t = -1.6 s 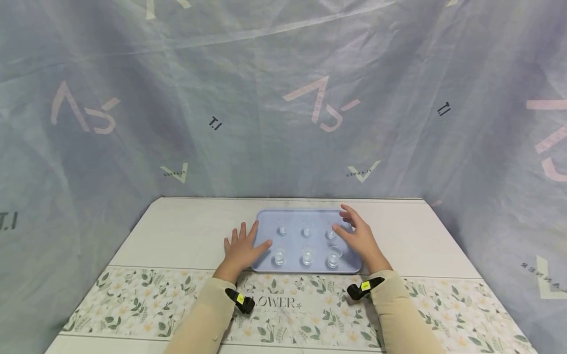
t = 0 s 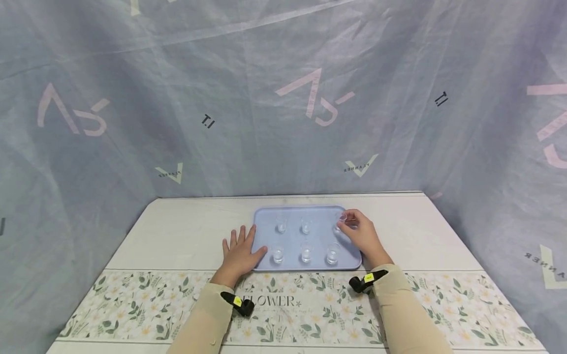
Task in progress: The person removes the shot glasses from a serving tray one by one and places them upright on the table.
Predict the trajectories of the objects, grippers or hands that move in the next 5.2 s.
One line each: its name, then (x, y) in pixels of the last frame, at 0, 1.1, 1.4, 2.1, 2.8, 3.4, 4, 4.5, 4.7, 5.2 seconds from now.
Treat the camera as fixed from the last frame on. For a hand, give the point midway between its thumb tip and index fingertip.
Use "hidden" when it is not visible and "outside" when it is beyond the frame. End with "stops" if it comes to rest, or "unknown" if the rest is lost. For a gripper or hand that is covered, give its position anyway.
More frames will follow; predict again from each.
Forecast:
clear shot glass: (340, 225) (370, 218) (379, 219) (400, 220) stops
right hand: (341, 220) (373, 214) (383, 213) (405, 217) (408, 219) (420, 207) (380, 210) (350, 233) (345, 238) (341, 244)

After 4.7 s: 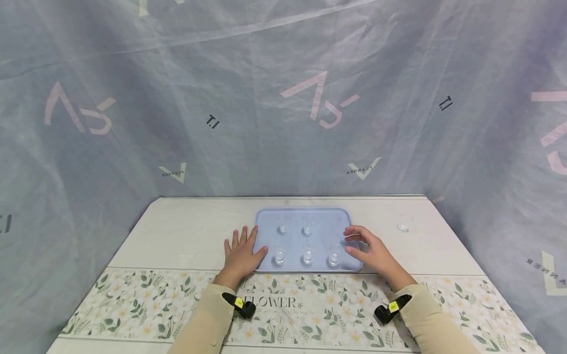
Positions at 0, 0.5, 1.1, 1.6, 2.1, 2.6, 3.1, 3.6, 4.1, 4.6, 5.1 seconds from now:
clear shot glass: (334, 257) (334, 257) (334, 257) (335, 255) (335, 255) (335, 255) (336, 253) (350, 238) (357, 232) (368, 225) (371, 223)
left hand: (261, 237) (260, 242) (263, 251) (264, 250) unknown
right hand: (347, 240) (343, 245) (339, 248) (334, 251) (334, 251) (332, 254) (333, 252) (346, 236) (355, 228) (367, 222) (371, 221)

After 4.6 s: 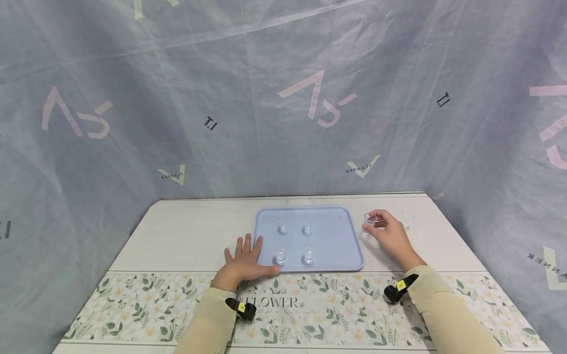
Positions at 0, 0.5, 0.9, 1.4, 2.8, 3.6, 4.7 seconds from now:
right hand: (367, 220) (371, 219) (373, 219) (374, 219) (352, 205) (315, 218) (307, 224)

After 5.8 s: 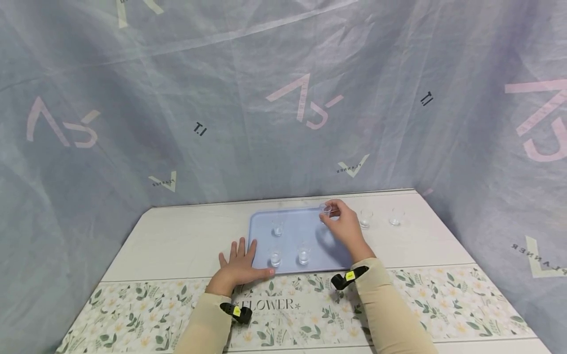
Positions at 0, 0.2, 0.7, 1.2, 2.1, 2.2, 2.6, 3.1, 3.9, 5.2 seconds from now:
clear shot glass: (325, 212) (328, 211) (345, 210) (369, 210) (402, 230) (403, 231) (405, 237) stops
right hand: (324, 211) (328, 209) (344, 207) (369, 208) (404, 225) (405, 227) (406, 231) (408, 231) (407, 232) (363, 211)

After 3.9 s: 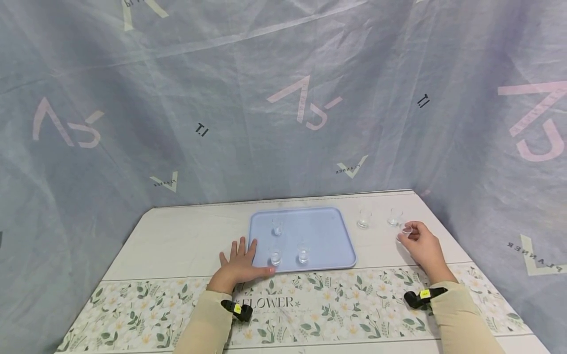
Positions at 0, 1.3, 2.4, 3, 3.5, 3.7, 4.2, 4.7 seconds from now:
right hand: (405, 231) (362, 210) (313, 218) (296, 216) (286, 218) (283, 219) (277, 222) (276, 224)

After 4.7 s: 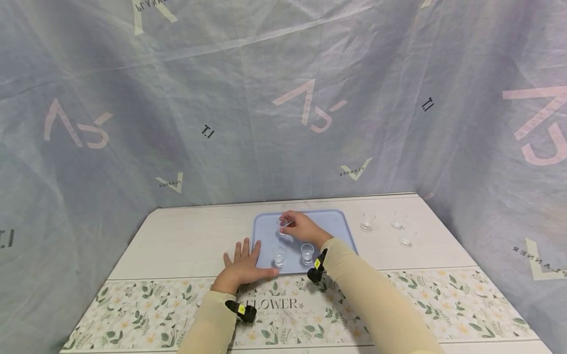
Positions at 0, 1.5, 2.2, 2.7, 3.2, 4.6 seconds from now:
clear shot glass: (283, 227) (334, 228) (360, 235) (371, 237) (375, 240) (375, 241)
right hand: (280, 225) (331, 221) (359, 227) (370, 230) (376, 231) (375, 229)

